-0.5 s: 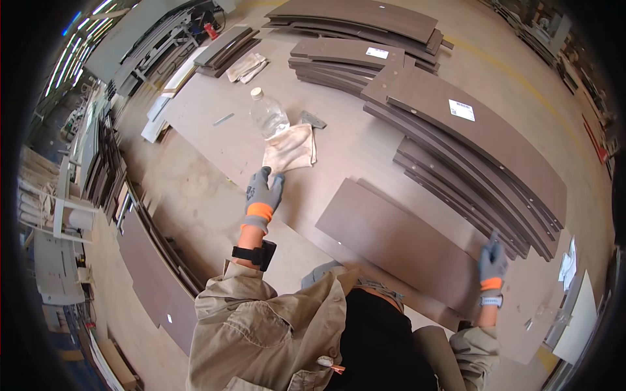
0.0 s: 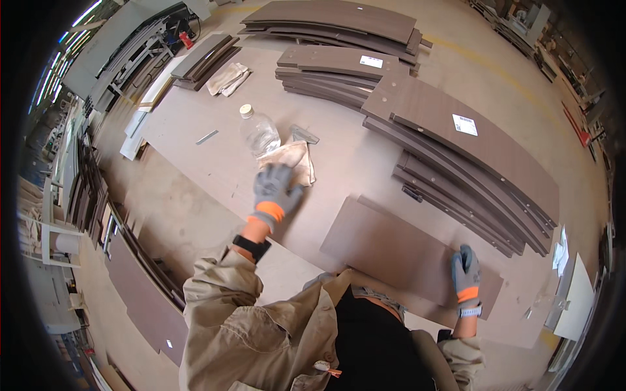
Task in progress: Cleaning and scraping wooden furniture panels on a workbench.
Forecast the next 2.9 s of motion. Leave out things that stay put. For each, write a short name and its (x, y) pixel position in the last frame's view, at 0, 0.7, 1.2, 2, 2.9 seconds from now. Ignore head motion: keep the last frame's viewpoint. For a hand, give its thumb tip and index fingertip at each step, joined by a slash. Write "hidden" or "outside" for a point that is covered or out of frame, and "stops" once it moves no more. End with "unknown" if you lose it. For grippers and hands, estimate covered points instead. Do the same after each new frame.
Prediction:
stained beige cloth rag: (291, 161) (328, 163) stops
metal scraper with yellow handle: (301, 137) (301, 137) (298, 158) (439, 242) (465, 326)
left hand: (304, 188)/(291, 167) (331, 173)/(327, 158) (307, 172)/(292, 174) (393, 288)/(399, 260) (445, 286)/(442, 278)
right hand: (455, 257)/(463, 245) (450, 280)/(452, 271) (444, 287)/(446, 279) (407, 276)/(426, 248) (449, 337)/(466, 326)

